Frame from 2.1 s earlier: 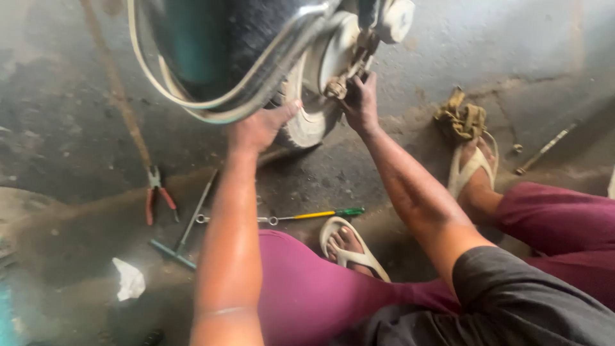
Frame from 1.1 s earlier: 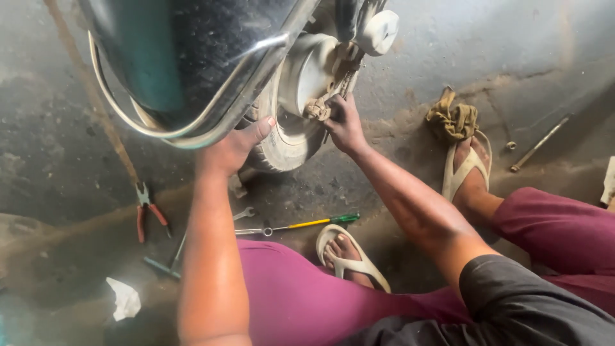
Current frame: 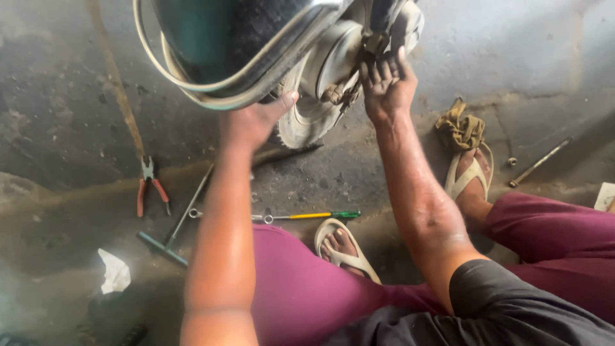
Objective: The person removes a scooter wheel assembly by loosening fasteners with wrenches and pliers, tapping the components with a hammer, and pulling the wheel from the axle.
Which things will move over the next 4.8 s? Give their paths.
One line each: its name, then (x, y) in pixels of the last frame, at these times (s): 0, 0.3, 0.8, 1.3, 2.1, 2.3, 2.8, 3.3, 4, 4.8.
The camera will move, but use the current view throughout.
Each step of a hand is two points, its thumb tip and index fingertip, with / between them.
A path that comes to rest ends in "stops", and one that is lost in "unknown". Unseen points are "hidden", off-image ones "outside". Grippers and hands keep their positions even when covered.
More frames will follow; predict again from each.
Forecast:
left hand: (297, 99)/(273, 68) (376, 107)/(364, 78) (385, 60)/(372, 50) (386, 53)/(374, 52) (381, 59)/(368, 60) (391, 58)/(375, 58) (392, 62)/(379, 60) (381, 55)/(376, 59) (367, 60)/(361, 43) (309, 120)/(265, 80)
right hand: (404, 51)/(387, 47) (395, 49)/(382, 42) (387, 61)/(378, 50) (386, 62)/(375, 50) (388, 61)/(378, 49) (390, 63)/(380, 51) (390, 60)/(377, 54) (391, 58)/(380, 49) (394, 52)/(386, 39) (383, 60)/(390, 46)

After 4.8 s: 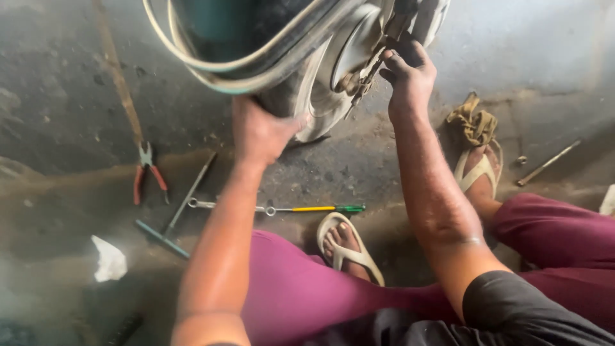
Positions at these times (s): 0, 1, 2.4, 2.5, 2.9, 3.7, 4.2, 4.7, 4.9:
scooter wheel assembly: (322, 82) (320, 76) (321, 101) (319, 98) (317, 84) (314, 98) (320, 96) (323, 91) (320, 96)
left hand: (308, 115)/(260, 70) (298, 108)/(279, 71) (307, 115)/(247, 81) (311, 114)/(250, 78) (311, 106)/(253, 66) (308, 110)/(252, 72) (307, 114)/(252, 74) (308, 111)/(265, 70) (308, 113)/(259, 69)
right hand: (391, 48)/(400, 32) (398, 32)/(391, 28) (359, 81)/(370, 59) (353, 84)/(367, 60) (354, 84)/(361, 65) (390, 88)/(376, 75) (370, 93)/(359, 90) (364, 90)/(357, 89) (373, 90)/(367, 82)

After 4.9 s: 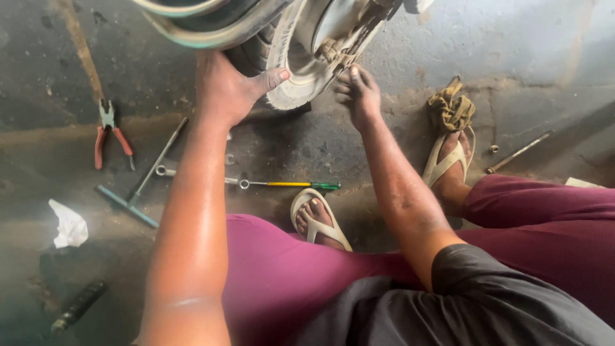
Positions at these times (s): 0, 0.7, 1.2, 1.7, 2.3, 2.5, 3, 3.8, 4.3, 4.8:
scooter wheel assembly: (303, 48) (313, 61) (293, 50) (304, 13) stops
olive-brown rag: (451, 108) (360, 143) (328, 152) (240, 205) (276, 282) hidden hidden hidden hidden (372, 319)
silver locking pliers: hidden hidden hidden hidden hidden hidden (254, 314) (294, 187) (505, 71) (474, 24)
left hand: (287, 77)/(238, 19) (275, 94)/(222, 47) (244, 84)/(216, 82) unknown
right hand: (355, 70)/(350, 61) (359, 129)/(359, 123) (324, 123)/(310, 122) (236, 161)/(235, 179) (259, 226)/(259, 215) (270, 213)/(273, 198) (372, 153)/(373, 132) (375, 261)/(328, 194) (488, 112)/(462, 90) (472, 66)/(469, 16)

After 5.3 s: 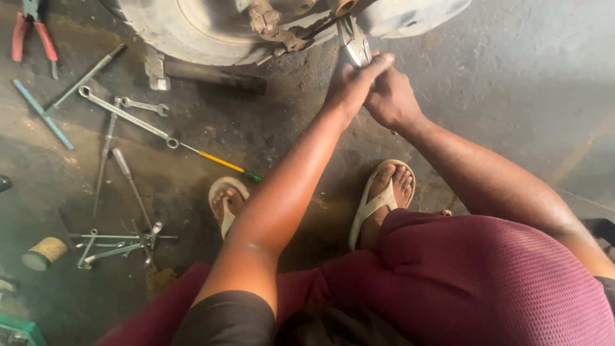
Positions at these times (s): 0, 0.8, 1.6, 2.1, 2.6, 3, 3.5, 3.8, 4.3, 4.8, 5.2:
silver locking pliers: (357, 53) (366, 66) stops
left hand: (382, 56)/(375, 43) (385, 67)/(386, 38) (390, 65)/(387, 37) (385, 64)/(384, 35) (387, 61)/(384, 34) (383, 62)/(381, 36) (383, 60)/(381, 33) (386, 64)/(385, 39) (388, 65)/(382, 39) (390, 78)/(384, 65) (392, 83)/(388, 68)
right hand: (359, 86)/(370, 62) (392, 123)/(395, 126) (410, 115)/(392, 128) (410, 119)/(395, 127) (410, 113)/(394, 129) (413, 109)/(394, 132) (412, 118)/(392, 130) (389, 124)/(409, 97) (383, 119)/(391, 75) (385, 117)/(397, 104) (386, 128)/(399, 122)

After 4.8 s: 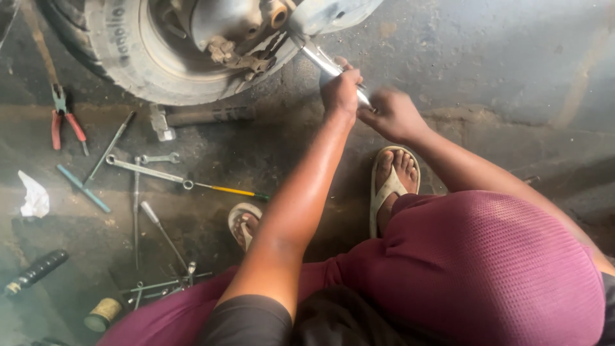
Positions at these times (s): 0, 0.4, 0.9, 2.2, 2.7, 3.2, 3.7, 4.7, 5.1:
silver locking pliers: (329, 67) (329, 66) (328, 64) (332, 55) (329, 58) (329, 57) (331, 54) (352, 15) (352, 15)
silver T-handle socket wrench: (165, 237) (165, 237) (165, 237) (165, 237) (165, 237) (165, 237) (165, 237) (165, 237) (156, 227)
left hand: (356, 73)/(348, 63) (358, 76)/(350, 65) (357, 76)/(349, 67) (345, 42)/(344, 61) (341, 43)/(340, 57) (344, 43)/(343, 58) (344, 43)/(341, 59) (163, 209)/(156, 204) (188, 234)/(187, 236)
right hand: (361, 109)/(369, 95) (363, 118)/(375, 111) (367, 112)/(366, 116) (351, 99)/(357, 85) (365, 117)/(365, 112) (349, 107)/(353, 86) (350, 103)/(354, 90) (330, 114)/(331, 97) (269, 168)/(267, 155)

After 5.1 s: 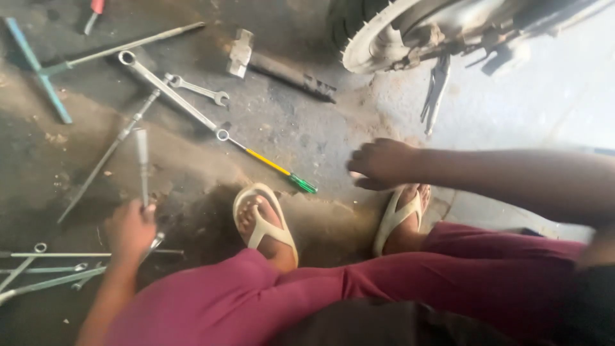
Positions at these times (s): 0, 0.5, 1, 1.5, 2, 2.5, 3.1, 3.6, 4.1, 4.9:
silver locking pliers: (435, 94) (435, 94) (435, 94) (435, 94) (435, 94) (435, 94) (461, 86) (463, 92) (465, 93) (455, 92)
silver T-handle socket wrench: (145, 187) (310, 168) (372, 130) (376, 112) (389, 101) (376, 103) (368, 111) (400, 112) (406, 110) (388, 111)
left hand: (153, 210)/(146, 211) (263, 189)/(258, 169) (293, 142)/(263, 100) (284, 117)/(275, 106) (284, 116)/(277, 110) (285, 116)/(280, 115) (288, 120)/(285, 117) (322, 144)/(306, 120) (314, 130)/(299, 132) (303, 127)/(279, 122)
right hand: (362, 186)/(357, 173) (298, 137)/(297, 125) (368, 99)/(372, 90) (373, 90)/(375, 87) (380, 88)/(383, 88) (471, 97)/(495, 89) (463, 93)/(467, 88) (461, 97)/(463, 103) (461, 99)/(460, 108) (457, 99)/(458, 95)

